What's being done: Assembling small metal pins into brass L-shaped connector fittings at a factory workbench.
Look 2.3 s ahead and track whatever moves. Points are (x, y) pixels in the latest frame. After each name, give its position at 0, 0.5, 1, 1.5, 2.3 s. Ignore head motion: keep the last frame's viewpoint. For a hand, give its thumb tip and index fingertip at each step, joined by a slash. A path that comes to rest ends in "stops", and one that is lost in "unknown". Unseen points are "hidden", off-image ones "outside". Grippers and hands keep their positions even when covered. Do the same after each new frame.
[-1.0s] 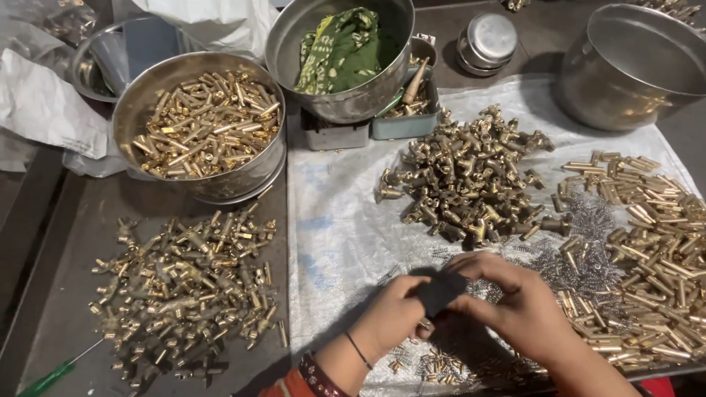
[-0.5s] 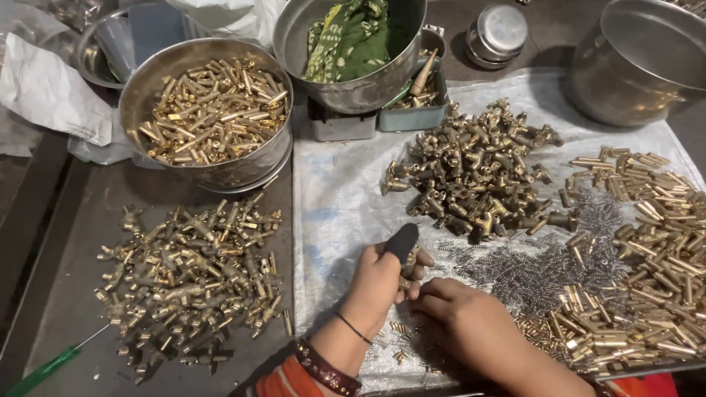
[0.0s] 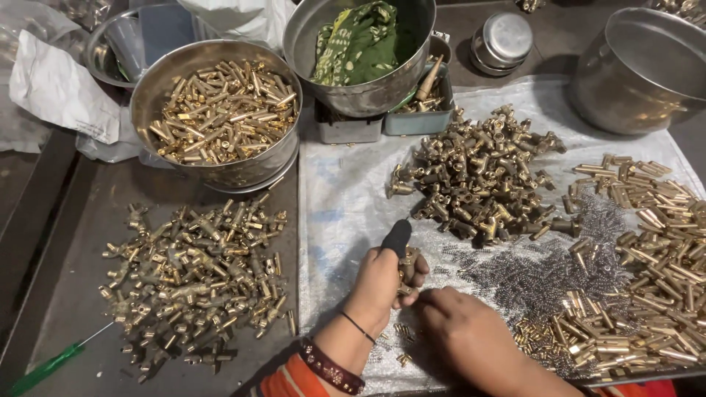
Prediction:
brass L-shaped connector fitting: (407, 270) (429, 291) (430, 282) (431, 272) (438, 287)
left hand: (401, 230)/(422, 270) (420, 266)/(423, 280) (442, 267)/(449, 295) (431, 294)/(442, 264) (446, 302)/(456, 284)
right hand: (431, 329)/(424, 308) (439, 292)/(445, 279) (509, 239)/(518, 228) (481, 258)/(482, 244) (469, 275)/(465, 264)

